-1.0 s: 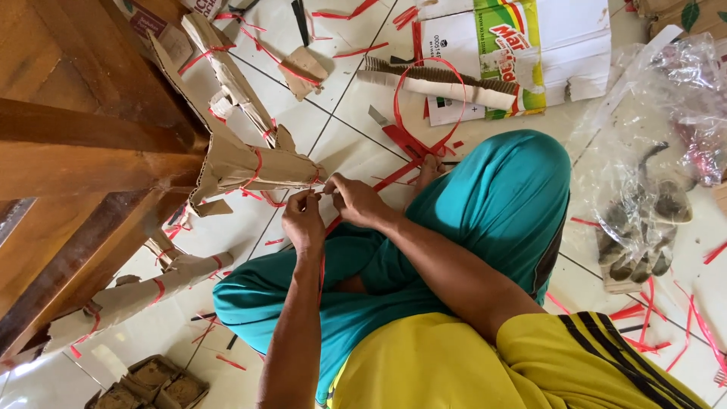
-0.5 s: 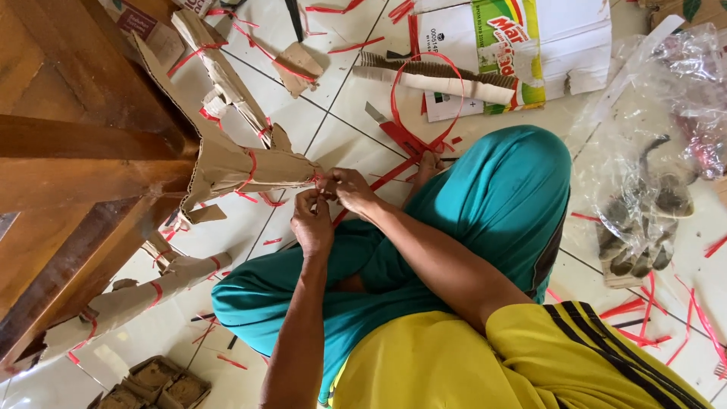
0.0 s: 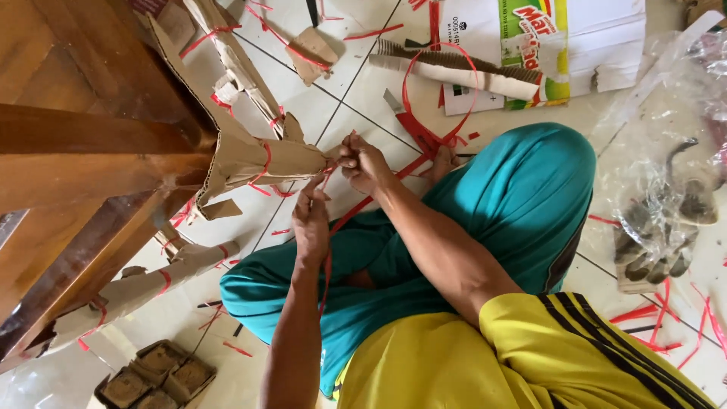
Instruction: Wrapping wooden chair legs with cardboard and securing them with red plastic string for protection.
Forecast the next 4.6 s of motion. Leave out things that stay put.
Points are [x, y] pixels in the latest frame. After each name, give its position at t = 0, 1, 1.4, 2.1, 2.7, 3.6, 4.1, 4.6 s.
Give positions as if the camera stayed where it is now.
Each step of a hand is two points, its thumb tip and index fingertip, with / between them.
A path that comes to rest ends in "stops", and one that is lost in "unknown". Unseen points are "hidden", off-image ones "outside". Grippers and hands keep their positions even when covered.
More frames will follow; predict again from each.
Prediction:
wooden chair with cardboard-wrapped legs: [108, 170] [108, 170] [108, 170] [108, 170] [108, 170] [108, 170] [108, 170] [87, 149]
red utility knife: [410, 122] [410, 122] [410, 122] [405, 125] [365, 172] [365, 166] [462, 130] [462, 130]
long red plastic string: [359, 207] [360, 220] [354, 221] [377, 201] [378, 204] [375, 207] [385, 218] [385, 218]
left hand: [317, 190]/[321, 188] [325, 208]/[323, 204] [322, 188]/[332, 189] [324, 185]/[338, 187] [328, 190]/[339, 189] [339, 199]/[345, 198] [188, 318]/[151, 340] [43, 336]/[24, 342]
right hand: [353, 135]/[348, 144] [336, 121]/[329, 128] [361, 187]/[349, 191] [416, 131]/[421, 127] [402, 162]/[382, 155] [392, 158]/[381, 157] [361, 111]/[362, 104] [266, 164]/[268, 188]

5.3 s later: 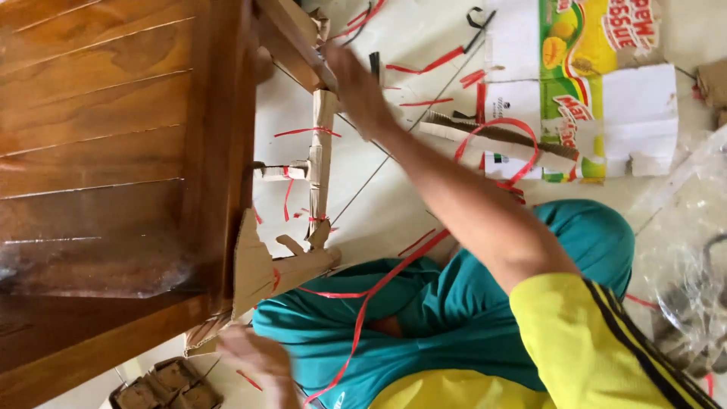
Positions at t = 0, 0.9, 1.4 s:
wooden chair with cardboard-wrapped legs: [148, 170] [110, 202] [119, 169]
left hand: [253, 329]/[250, 334] [153, 356]/[134, 379] [94, 325]/[51, 318]
right hand: [339, 74]/[331, 63] [285, 94]/[279, 104] [256, 286]/[245, 254]

